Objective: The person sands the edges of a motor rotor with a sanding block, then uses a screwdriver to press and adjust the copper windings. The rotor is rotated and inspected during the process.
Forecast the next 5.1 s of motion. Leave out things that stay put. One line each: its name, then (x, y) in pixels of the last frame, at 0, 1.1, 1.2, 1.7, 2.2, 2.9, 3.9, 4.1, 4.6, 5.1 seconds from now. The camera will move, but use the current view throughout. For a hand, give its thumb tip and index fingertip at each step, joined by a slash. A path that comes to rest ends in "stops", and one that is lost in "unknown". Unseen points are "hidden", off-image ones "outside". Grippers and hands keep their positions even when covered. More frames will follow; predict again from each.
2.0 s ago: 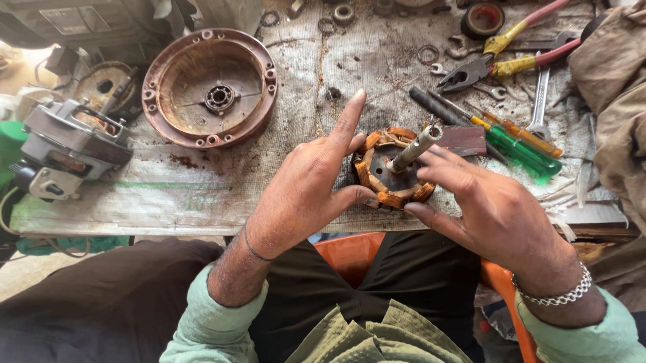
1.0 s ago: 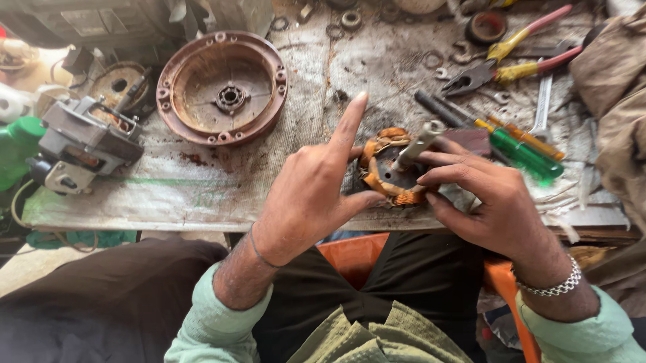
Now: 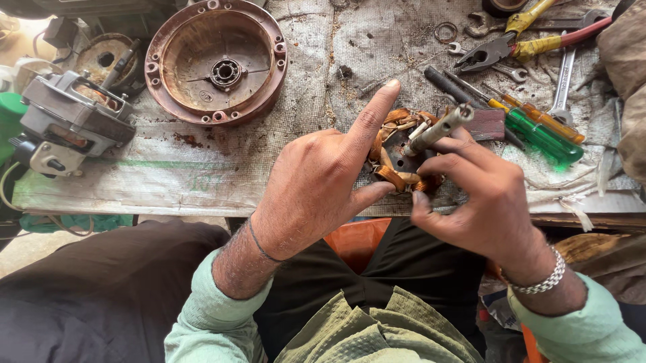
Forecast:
left hand: (387, 196)/(383, 79) (375, 180)/(392, 72) (374, 173)/(387, 71) (377, 175)/(391, 71) (377, 181)/(391, 73) (378, 185)/(391, 70) (378, 190)/(404, 88) (377, 188)/(404, 85) (392, 194)/(415, 95) (405, 198)/(428, 96)
right hand: (418, 194)/(425, 166) (426, 189)/(430, 166) (425, 193)/(431, 168) (424, 192)/(428, 164) (424, 197)/(426, 168) (421, 196)/(422, 168) (424, 197)/(423, 169) (435, 186)/(425, 162) (412, 200)/(419, 162) (424, 187)/(421, 163)

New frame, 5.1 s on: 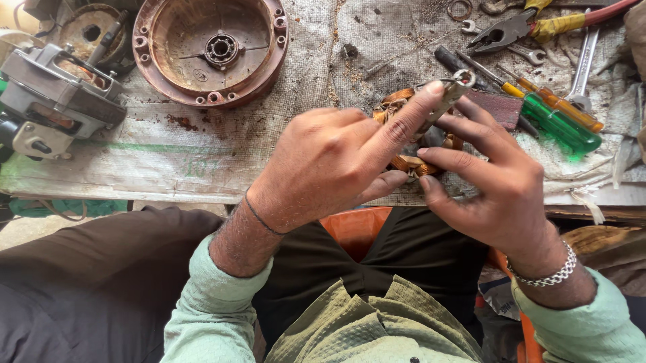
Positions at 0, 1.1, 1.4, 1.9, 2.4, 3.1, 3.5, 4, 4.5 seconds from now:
copper-wound motor rotor with shaft: (416, 133) (423, 133) (418, 132) (418, 133) (420, 132) (422, 132) (426, 121) (428, 114) (430, 113)
orange-handled screwdriver: (555, 102) (555, 102) (555, 102) (555, 102) (555, 102) (589, 80) (563, 161) (514, 207) (499, 208)
left hand: (408, 186)/(437, 78) (395, 192)/(409, 51) (395, 184)/(403, 49) (388, 180)/(396, 47) (400, 186)/(406, 45) (404, 188)/(408, 34) (405, 175)/(444, 92) (414, 156)/(432, 97) (419, 153)/(436, 95)
right hand: (428, 175)/(426, 150) (432, 184)/(432, 160) (436, 166)/(435, 148) (430, 174)/(432, 142) (553, 112)/(550, 97) (570, 97)/(578, 77) (510, 154)/(524, 131) (463, 170)/(474, 158) (455, 163)/(469, 158)

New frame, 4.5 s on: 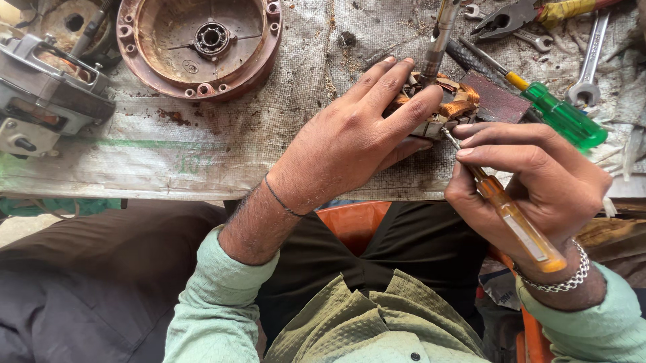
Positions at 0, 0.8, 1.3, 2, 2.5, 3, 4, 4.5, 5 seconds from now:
copper-wound motor rotor with shaft: (431, 104) (430, 105) (423, 108) (420, 107) (422, 109) (420, 110) (419, 110) (420, 108) (425, 108)
orange-handled screwdriver: (507, 207) (620, 150) outside outside outside hidden hidden hidden (627, 138)
left hand: (419, 146)/(438, 85) (420, 149)/(434, 91) (410, 152)/(426, 95) (405, 152)/(426, 94) (410, 152)/(427, 96) (410, 153)/(424, 99) (408, 153)/(426, 96) stops
right hand: (457, 155)/(472, 151) (600, 94)/(624, 80) (613, 108)/(636, 94) (620, 111)/outside (613, 121)/(635, 106) (625, 131)/(644, 118) (623, 114)/(630, 107) outside outside

